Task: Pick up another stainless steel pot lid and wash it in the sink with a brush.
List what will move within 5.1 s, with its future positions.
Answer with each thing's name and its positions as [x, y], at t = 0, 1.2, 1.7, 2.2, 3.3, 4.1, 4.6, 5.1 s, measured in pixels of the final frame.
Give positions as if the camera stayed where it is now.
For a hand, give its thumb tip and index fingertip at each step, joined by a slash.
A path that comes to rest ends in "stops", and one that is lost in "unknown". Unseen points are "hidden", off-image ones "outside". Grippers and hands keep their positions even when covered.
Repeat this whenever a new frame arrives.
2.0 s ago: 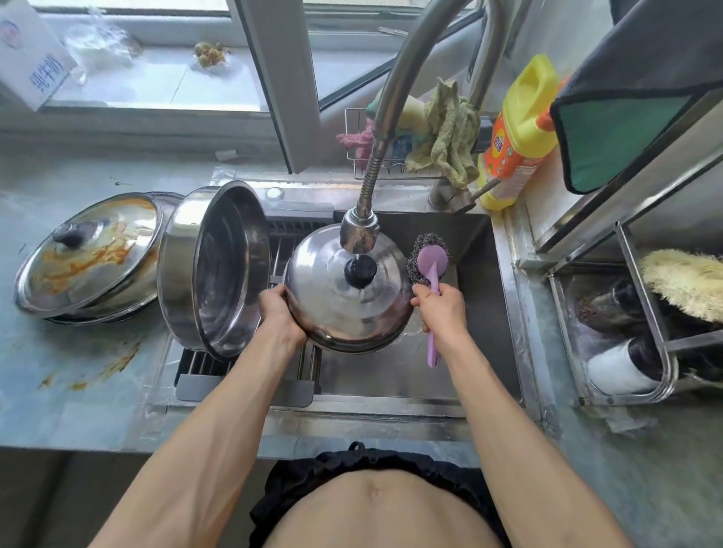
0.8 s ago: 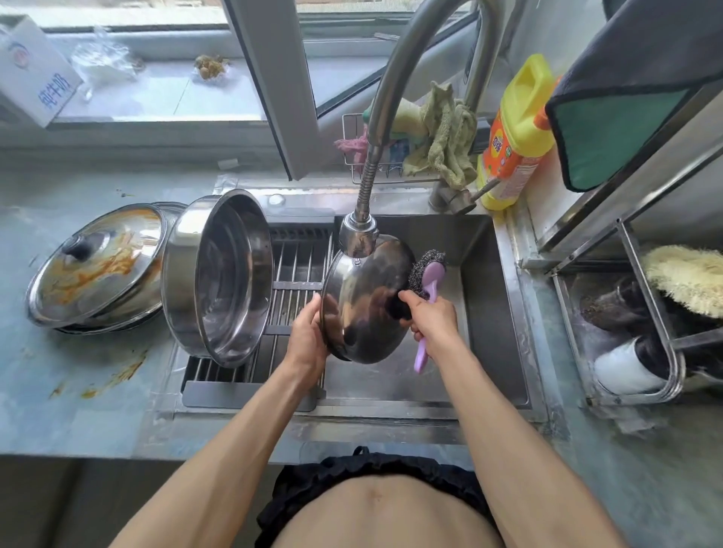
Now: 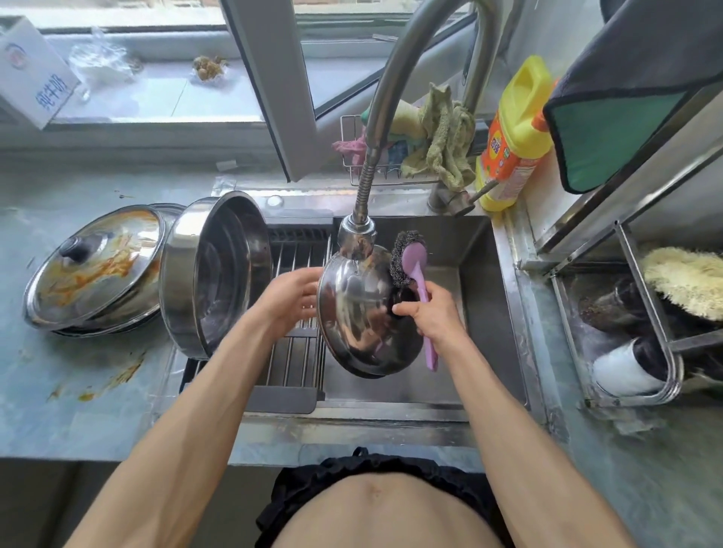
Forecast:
deep domed steel lid with black knob: [369, 311] [361, 296] [362, 305] [363, 296] [374, 300] [376, 301] [376, 298] [394, 290]
purple-handled steel wool brush: [418, 275] [423, 272] [424, 286] [428, 269] [464, 284] [457, 297] [451, 281] [446, 218]
left hand: [331, 276]/[339, 282] [318, 264]/[331, 271] [316, 298]/[331, 306] [317, 282]/[327, 291] [314, 288]/[331, 284] [334, 260]/[349, 279] [357, 273]/[364, 283] [354, 260]/[363, 270]
right hand: [395, 308]/[403, 291] [392, 297]/[405, 291] [399, 290]/[406, 303] [395, 296]/[410, 281] [447, 295]/[444, 302] [444, 300]/[443, 312] [451, 278]/[465, 282] [465, 203]/[461, 215]

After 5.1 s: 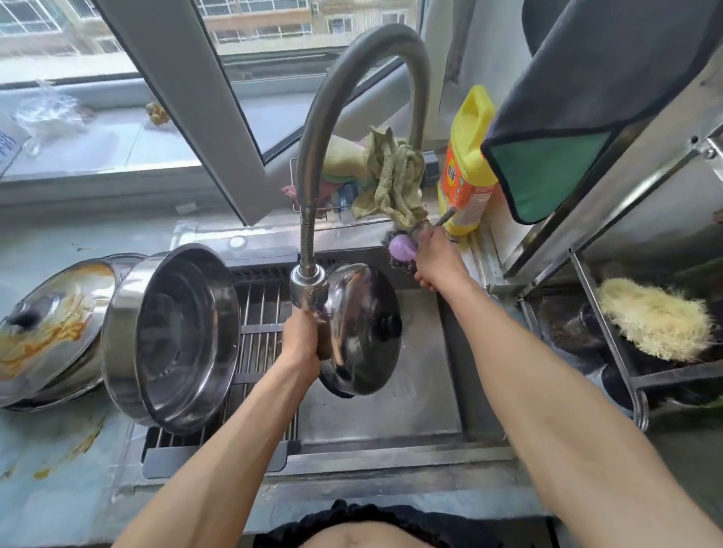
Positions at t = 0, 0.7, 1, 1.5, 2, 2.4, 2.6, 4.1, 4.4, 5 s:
deep domed steel lid with black knob: [359, 329] [368, 327] [363, 334] [347, 356] [366, 359] [353, 361] [351, 356] [188, 384] [165, 356] [157, 359]
purple-handled steel wool brush: [408, 250] [409, 246] [407, 248] [431, 340] [449, 347] [435, 359] [437, 363] [236, 296] [215, 286] [206, 308]
round stainless steel pot: [172, 338] [172, 338] [172, 338] [172, 338] [172, 338] [172, 338] [172, 338] [145, 364] [136, 353] [108, 365]
left hand: [316, 302]/[326, 312] [318, 292]/[323, 315] [315, 314]/[324, 318] [287, 343]/[310, 340] [333, 329]/[327, 337] [327, 340]/[314, 335] [328, 339]/[314, 331] [117, 327]/[125, 294] [108, 345]/[127, 316] [106, 349]/[120, 314]
right hand: [425, 234]/[423, 244] [423, 239]/[423, 245] [420, 233]/[423, 248] [391, 329]/[420, 342] [414, 333]/[427, 354] [408, 349]/[416, 371] [415, 346]/[417, 375] [220, 327]/[231, 337] [202, 304]/[197, 320] [169, 312]/[187, 324]

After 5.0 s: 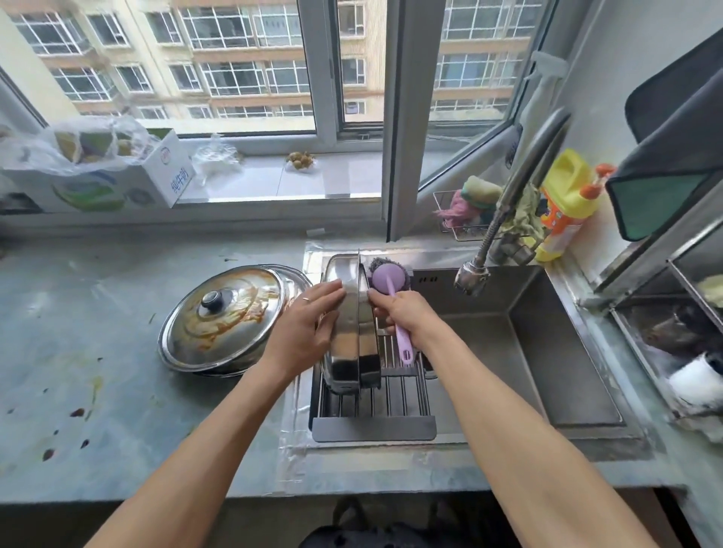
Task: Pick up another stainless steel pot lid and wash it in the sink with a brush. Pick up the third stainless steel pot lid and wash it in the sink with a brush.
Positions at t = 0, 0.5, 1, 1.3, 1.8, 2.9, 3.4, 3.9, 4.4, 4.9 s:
deep domed steel lid with black knob: [366, 324] [350, 324] stops
purple-handled steel wool brush: [393, 292] [399, 266] [296, 253] [301, 244] [427, 290] [570, 367] [533, 334] [535, 279] [519, 274] [516, 276]
shallow steel lid with dark knob: [221, 319] [221, 319] [229, 316] [211, 301] [314, 281] [482, 348] [468, 331] [484, 319] [487, 315] [482, 321]
left hand: [333, 313]/[342, 289] [328, 308]/[334, 288] [220, 302]/[222, 298] [209, 280]/[206, 275] [342, 258]/[346, 238] [459, 335]/[443, 318] [437, 301]/[453, 318] [452, 315]/[462, 306] [464, 289]/[460, 296] [446, 302]/[455, 305]
right hand: [367, 292]/[373, 305] [387, 273]/[400, 294] [289, 267]/[304, 274] [295, 262]/[311, 272] [411, 295]/[429, 326] [545, 375]/[547, 379] [541, 336]/[546, 341] [548, 265]/[550, 232] [538, 256]/[535, 241] [535, 262]/[539, 244]

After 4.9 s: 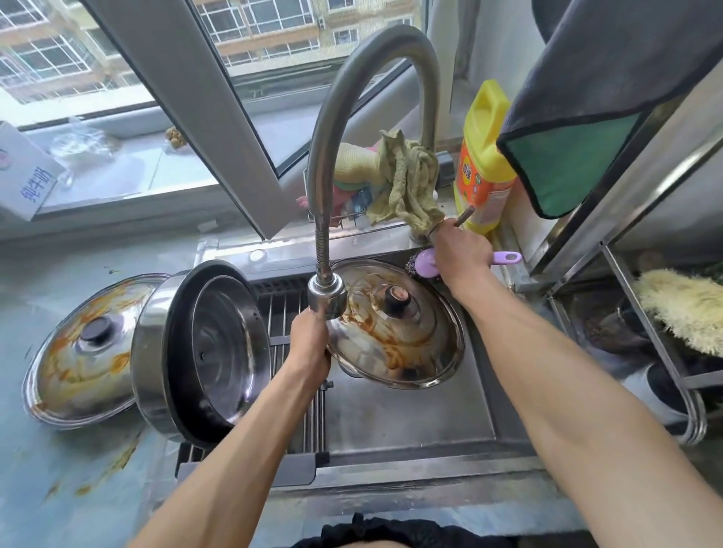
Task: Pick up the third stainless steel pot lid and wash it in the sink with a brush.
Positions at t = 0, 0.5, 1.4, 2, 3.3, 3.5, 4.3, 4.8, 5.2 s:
purple-handled steel wool brush: [433, 263] [418, 290] [346, 345] [346, 355] [385, 319] [395, 325] [389, 337] [392, 364] [371, 373]
shallow steel lid with dark knob: [391, 323] [380, 349] [366, 375] [367, 375] [351, 377] [353, 376] [337, 343] [334, 339] [345, 338]
left hand: [332, 313]/[339, 317] [330, 336]/[343, 332] [322, 387]/[331, 368] [322, 394]/[330, 367] [294, 369]/[302, 363] [297, 360]/[307, 357] [289, 349]/[300, 342] [290, 346]/[296, 340] [313, 350]/[313, 346]
right hand: [453, 243]/[460, 218] [423, 293]/[435, 277] [370, 349]/[354, 348] [365, 354]/[347, 355] [402, 324]/[397, 337] [410, 327]/[406, 333] [408, 355]/[407, 368] [406, 375]/[397, 375] [391, 384]/[378, 380]

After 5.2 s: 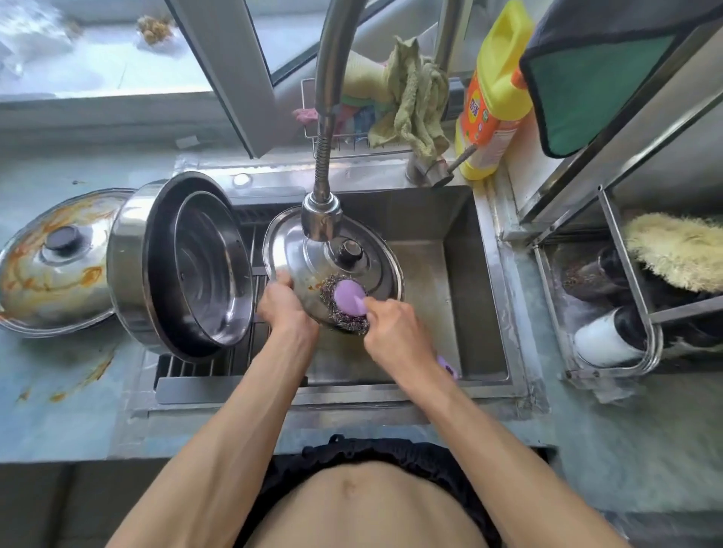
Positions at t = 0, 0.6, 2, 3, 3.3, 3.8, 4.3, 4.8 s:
purple-handled steel wool brush: [357, 303] [366, 275] [338, 276] [340, 271] [367, 246] [349, 263] [343, 257] [385, 246]
shallow steel lid with dark knob: [333, 269] [368, 285] [326, 278] [357, 307] [352, 300] [338, 311] [343, 306] [337, 295]
left hand: [300, 278]/[300, 273] [315, 258]/[340, 269] [288, 272]/[299, 276] [319, 295]/[329, 283] [309, 287]/[322, 277] [298, 300]/[310, 292] [303, 290]/[315, 281] [283, 274]/[290, 271]
right hand: [376, 314]/[363, 310] [391, 288]/[375, 280] [356, 288]/[345, 279] [367, 283]/[352, 273] [387, 264]/[382, 273] [366, 273]/[353, 277] [376, 273]/[364, 266] [410, 265]/[400, 263]

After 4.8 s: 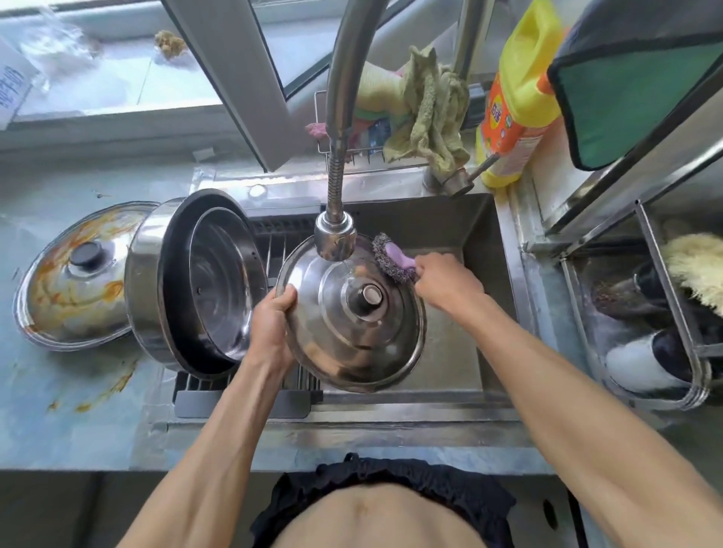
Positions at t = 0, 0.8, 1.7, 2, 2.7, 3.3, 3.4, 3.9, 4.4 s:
purple-handled steel wool brush: [401, 260] [356, 300] [390, 326] [383, 255] [377, 297] [377, 255] [355, 264] [420, 278] [364, 316]
shallow steel lid with dark knob: [351, 312] [370, 306] [350, 298] [364, 302] [336, 296] [363, 321] [367, 316] [346, 284] [356, 300]
left hand: [297, 291]/[304, 288] [317, 270]/[340, 291] [299, 270]/[315, 299] [319, 269]/[324, 308] [287, 271]/[295, 303] [322, 274]/[314, 311] [323, 269]/[318, 304] [285, 261]/[293, 280] [312, 265]/[326, 300]
right hand: [427, 279]/[417, 277] [384, 324]/[370, 305] [413, 343]/[406, 338] [407, 279]/[401, 274] [398, 313]/[390, 304] [396, 273]/[392, 268] [381, 277]/[376, 273] [439, 295]/[432, 303] [390, 335]/[382, 323]

